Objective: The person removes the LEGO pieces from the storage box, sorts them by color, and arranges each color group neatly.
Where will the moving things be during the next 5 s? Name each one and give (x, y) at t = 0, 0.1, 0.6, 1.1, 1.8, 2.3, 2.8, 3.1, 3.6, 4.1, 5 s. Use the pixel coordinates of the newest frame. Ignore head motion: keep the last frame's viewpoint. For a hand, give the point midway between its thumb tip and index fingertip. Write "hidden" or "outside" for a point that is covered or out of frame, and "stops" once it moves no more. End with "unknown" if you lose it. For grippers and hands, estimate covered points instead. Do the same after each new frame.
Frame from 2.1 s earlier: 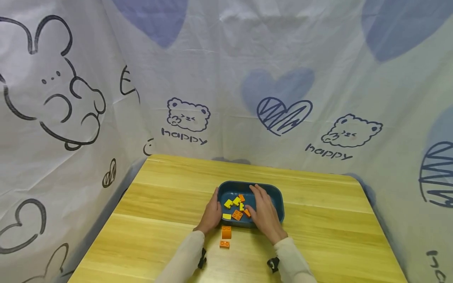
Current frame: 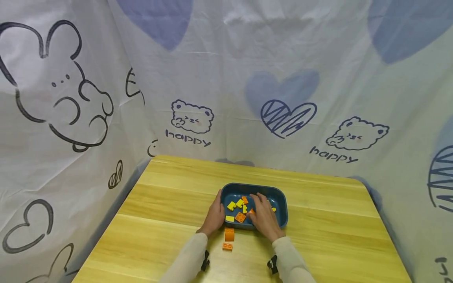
orange curved LEGO brick: (251, 212) (251, 212) (251, 212) (249, 213) (250, 213) (251, 208) (249, 205) (249, 205) (247, 209) (242, 217) (228, 239)
right hand: (246, 201) (246, 201) (244, 207) (245, 210) (245, 209) (245, 205) (245, 201) (245, 202) (243, 205) (236, 213) (225, 236)

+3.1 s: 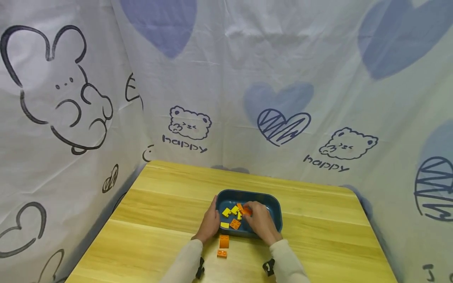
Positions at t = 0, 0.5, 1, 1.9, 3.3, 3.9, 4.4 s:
orange curved LEGO brick: (246, 211) (244, 215) (239, 224) (225, 246) (219, 267) stops
right hand: (241, 208) (239, 211) (232, 220) (221, 243) (215, 262) stops

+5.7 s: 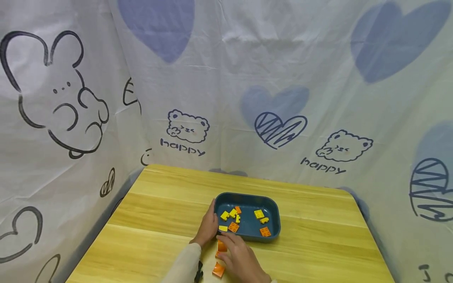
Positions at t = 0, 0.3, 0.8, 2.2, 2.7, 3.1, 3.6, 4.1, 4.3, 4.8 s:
right hand: (216, 241) (222, 228) (230, 212) (235, 203) (237, 203) (235, 203) (233, 203) (232, 206) (233, 208) (235, 210)

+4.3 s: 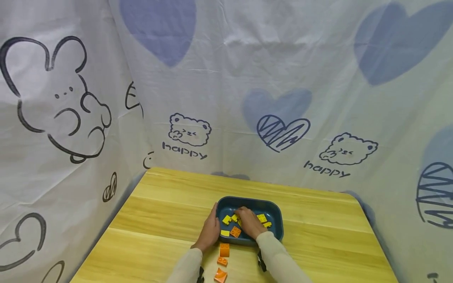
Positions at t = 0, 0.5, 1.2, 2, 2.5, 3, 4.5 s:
small flat orange LEGO piece: hidden hidden (243, 215) (241, 212) (240, 212) (238, 219) (235, 249)
right hand: (236, 212) (238, 213) (239, 211) (237, 208) (236, 208) (233, 215) (231, 244)

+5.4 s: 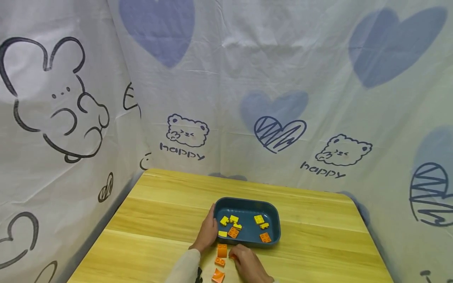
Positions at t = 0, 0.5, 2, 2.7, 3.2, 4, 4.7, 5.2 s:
right hand: (230, 253) (229, 253) (226, 247) (225, 235) (228, 227) (228, 217) (226, 222) (225, 227)

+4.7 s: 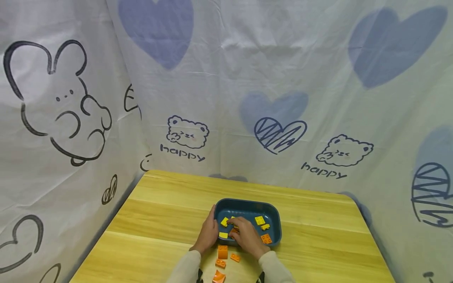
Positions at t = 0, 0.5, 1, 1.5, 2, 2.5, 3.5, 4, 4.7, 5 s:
square orange LEGO brick: (233, 233) (233, 234) (235, 233) (235, 232) (236, 231) (236, 228) (239, 223) (239, 226) (237, 230) (236, 236)

